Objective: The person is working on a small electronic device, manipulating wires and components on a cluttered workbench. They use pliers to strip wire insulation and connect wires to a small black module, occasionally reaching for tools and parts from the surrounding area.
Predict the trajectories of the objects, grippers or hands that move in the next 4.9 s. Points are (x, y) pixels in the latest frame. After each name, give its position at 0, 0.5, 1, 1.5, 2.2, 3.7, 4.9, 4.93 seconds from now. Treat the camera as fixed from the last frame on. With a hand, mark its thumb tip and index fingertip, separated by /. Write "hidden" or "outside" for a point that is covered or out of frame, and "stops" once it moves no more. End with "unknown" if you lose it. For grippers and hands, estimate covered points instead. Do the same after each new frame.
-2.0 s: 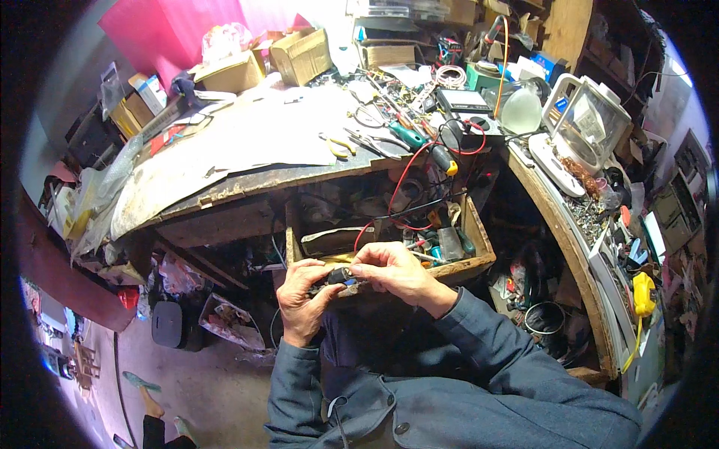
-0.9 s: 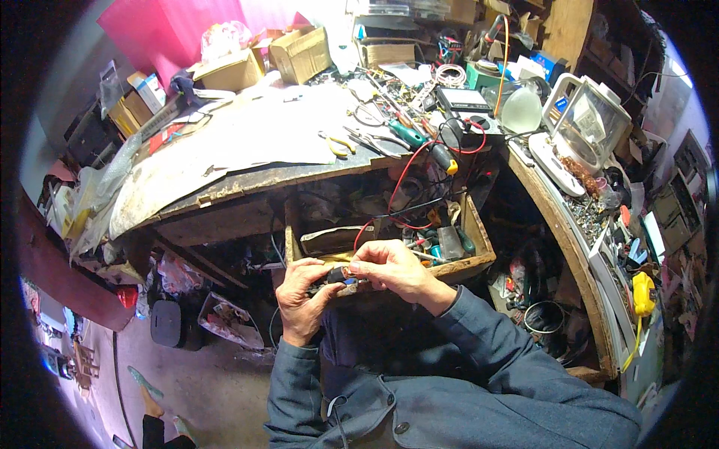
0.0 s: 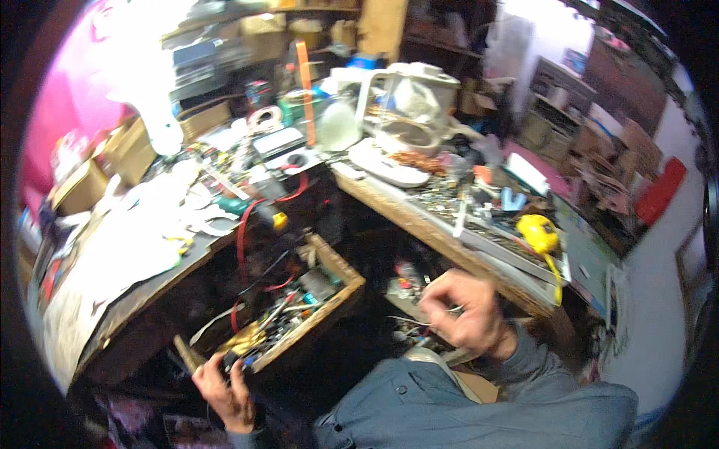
small black module with cord: (230, 360) (224, 364) (220, 358) (232, 353) (229, 354) (209, 367) (223, 368) (223, 368)
right hand: (426, 306)/(431, 303) (575, 228)/(578, 230) (566, 254)/(568, 253) (510, 205)/(514, 196) (162, 258)/(167, 253) (233, 340)/(228, 337) (235, 343)/(233, 341) (235, 343)/(233, 342)

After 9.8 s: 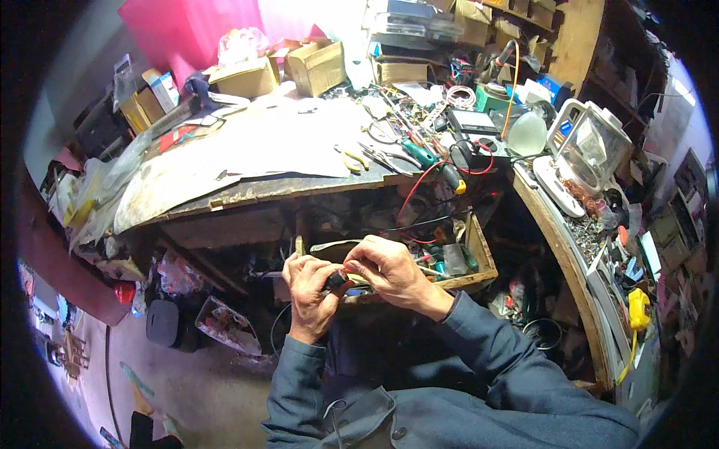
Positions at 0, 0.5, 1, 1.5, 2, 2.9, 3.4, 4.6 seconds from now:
small black module with cord: (335, 282) (336, 277) (328, 277) (329, 275) (322, 275) (334, 270) (344, 270) (355, 264)
left hand: (352, 283)/(342, 269) (338, 282)/(337, 269) (336, 285)/(334, 264) (340, 285)/(334, 264) (333, 286)/(330, 263) (337, 285)/(336, 260) (350, 281)/(344, 263) (354, 277)/(344, 261)
right hand: (351, 265)/(354, 262) (484, 160)/(495, 160) (679, 275)/(683, 274) (644, 335)/(648, 336) (644, 335)/(644, 333) (542, 196)/(547, 190) (492, 212)/(498, 225) (493, 198)/(483, 194)

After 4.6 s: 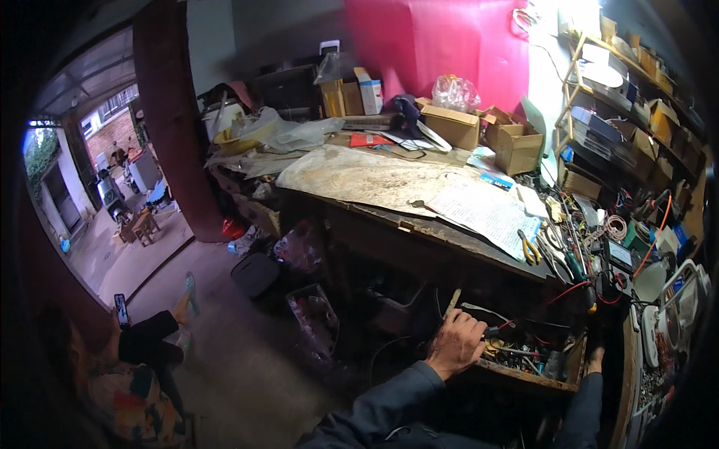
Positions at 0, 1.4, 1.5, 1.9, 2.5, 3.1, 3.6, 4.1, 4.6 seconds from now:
small black module with cord: (490, 332) (488, 334) (483, 333) (486, 335) (480, 333) (477, 340) stops
white power plug: hidden hidden hidden hidden (590, 353) (591, 329) hidden hidden hidden
left hand: (483, 342)/(483, 326) (480, 341)/(481, 328) (478, 341)/(480, 329) (478, 342)/(480, 331) (475, 342)/(478, 326) (484, 345)/(481, 330) (483, 344)/(478, 332) (481, 344)/(475, 336) (481, 343)/(474, 336)
right hand: (599, 329)/(593, 322) (601, 336)/(593, 335) (602, 340)/(593, 339) (601, 351)/(594, 348) (587, 354)/(579, 364) (595, 330)/(601, 340) (580, 198)/(576, 196) (564, 189)/(564, 189) (566, 182)/(567, 185)

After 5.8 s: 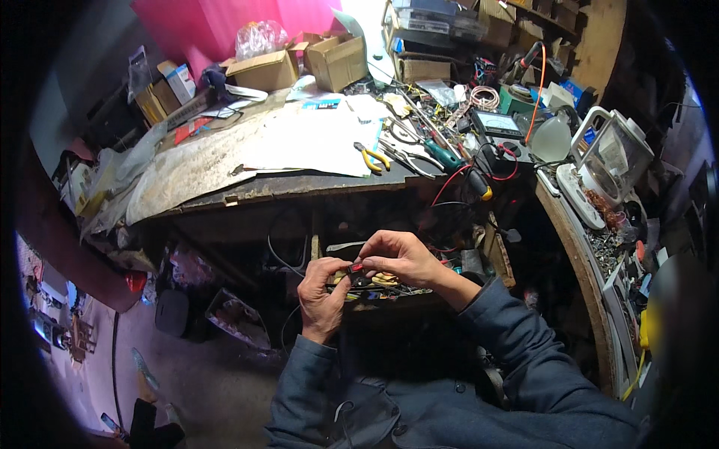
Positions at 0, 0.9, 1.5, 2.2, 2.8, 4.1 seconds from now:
red and black multimeter probes: hidden hidden hidden (416, 260) (429, 225) (403, 237)
right hand: (366, 261)/(362, 257) (364, 276)/(366, 268) (394, 246)/(393, 240) (436, 274)/(435, 266) (410, 246)/(411, 243) (382, 238)/(384, 234)

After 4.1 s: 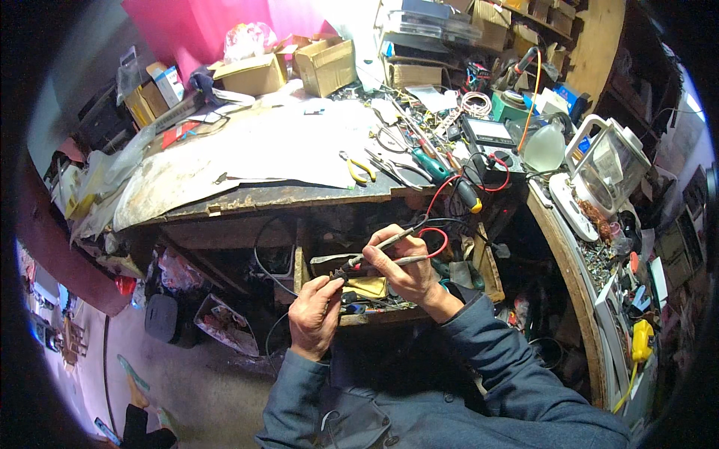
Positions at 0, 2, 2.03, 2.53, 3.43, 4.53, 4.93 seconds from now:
small red and black switch: (340, 273) (339, 279) (339, 279) (340, 281) (342, 280) (409, 93) (423, 55)
red and black multimeter probes: (389, 251) (385, 257) (385, 256) (387, 259) (401, 235) (368, 289) (368, 289)
left hand: (339, 297)/(339, 281) (336, 302)/(336, 286) (336, 302)/(336, 286) (344, 305)/(344, 287) (343, 301)/(343, 284) (359, 289)/(340, 264) (358, 293)/(346, 284)
right hand: (367, 252)/(369, 247) (360, 260)/(363, 257) (360, 260)/(363, 258) (361, 262)/(363, 258) (379, 239)/(385, 238) (384, 157)/(383, 153) (426, 56)/(429, 56)

